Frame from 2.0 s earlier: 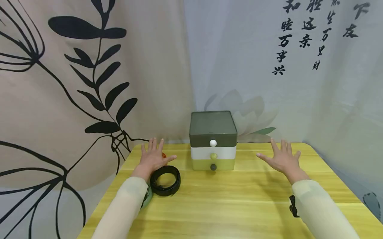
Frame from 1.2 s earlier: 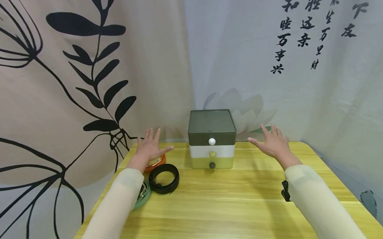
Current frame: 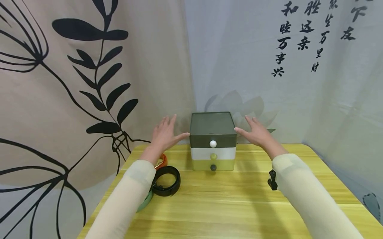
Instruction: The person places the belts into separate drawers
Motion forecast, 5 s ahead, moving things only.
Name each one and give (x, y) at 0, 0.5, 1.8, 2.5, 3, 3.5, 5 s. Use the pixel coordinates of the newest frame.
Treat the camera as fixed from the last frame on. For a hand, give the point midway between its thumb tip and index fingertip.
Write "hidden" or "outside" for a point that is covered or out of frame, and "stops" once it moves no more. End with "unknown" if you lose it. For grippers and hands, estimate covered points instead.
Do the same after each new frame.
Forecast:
left hand: (179, 124) (190, 119) (203, 130) (206, 139) (209, 142) stops
right hand: (237, 122) (233, 121) (229, 124) (228, 126) stops

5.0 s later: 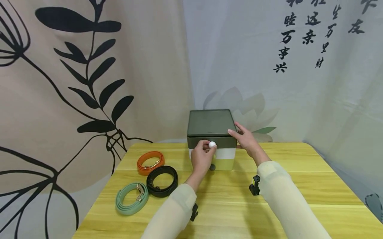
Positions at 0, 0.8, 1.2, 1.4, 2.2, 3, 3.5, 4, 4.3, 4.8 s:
dark green drawer with white knob: (212, 141) (212, 143) (212, 144) (212, 145) (213, 147) (213, 151) (213, 152) (214, 153) stops
left hand: (210, 144) (209, 147) (210, 149) (210, 150) (211, 156) (211, 161) (212, 164) (212, 166) (213, 168) (210, 168)

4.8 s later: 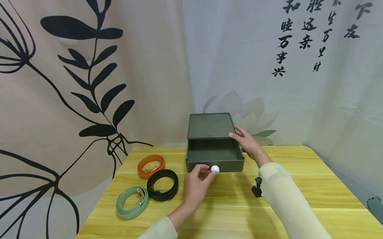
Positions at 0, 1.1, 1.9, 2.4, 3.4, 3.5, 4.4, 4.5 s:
left hand: (210, 171) (179, 157) (155, 150) (145, 153) (138, 164) (139, 166) (142, 171) (142, 172)

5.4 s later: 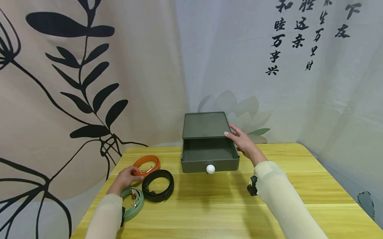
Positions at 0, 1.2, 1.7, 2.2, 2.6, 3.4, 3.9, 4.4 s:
coiled orange belt: (146, 167) (142, 163) (144, 158) (150, 150) (152, 142) (171, 134) (186, 137) (197, 141)
left hand: (138, 176) (134, 170) (135, 165) (138, 157) (139, 149) (155, 142) (170, 144) (180, 146)

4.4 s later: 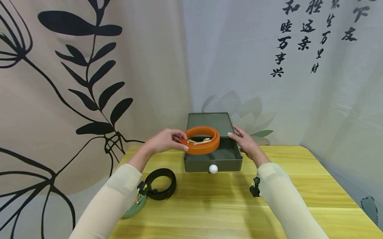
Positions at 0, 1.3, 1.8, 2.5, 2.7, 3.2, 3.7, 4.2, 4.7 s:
coiled orange belt: (200, 141) (210, 150) (211, 149) (214, 150) stops
left hand: (184, 145) (195, 151) (198, 151) (201, 143) (201, 140) (199, 138) (200, 142) (202, 150) (203, 157)

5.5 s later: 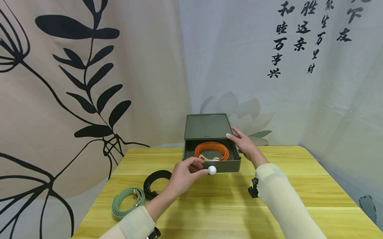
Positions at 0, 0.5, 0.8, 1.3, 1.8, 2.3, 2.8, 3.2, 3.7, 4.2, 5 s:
dark green drawer with white knob: (212, 158) (212, 158) (212, 158) (212, 158) (211, 156) (210, 154) (209, 152) (210, 150) (209, 149) (209, 147) (208, 145)
left hand: (203, 167) (208, 173) (209, 171) (210, 169) (209, 166) (207, 162) (207, 158) (207, 156) (206, 153) (205, 150) (205, 147)

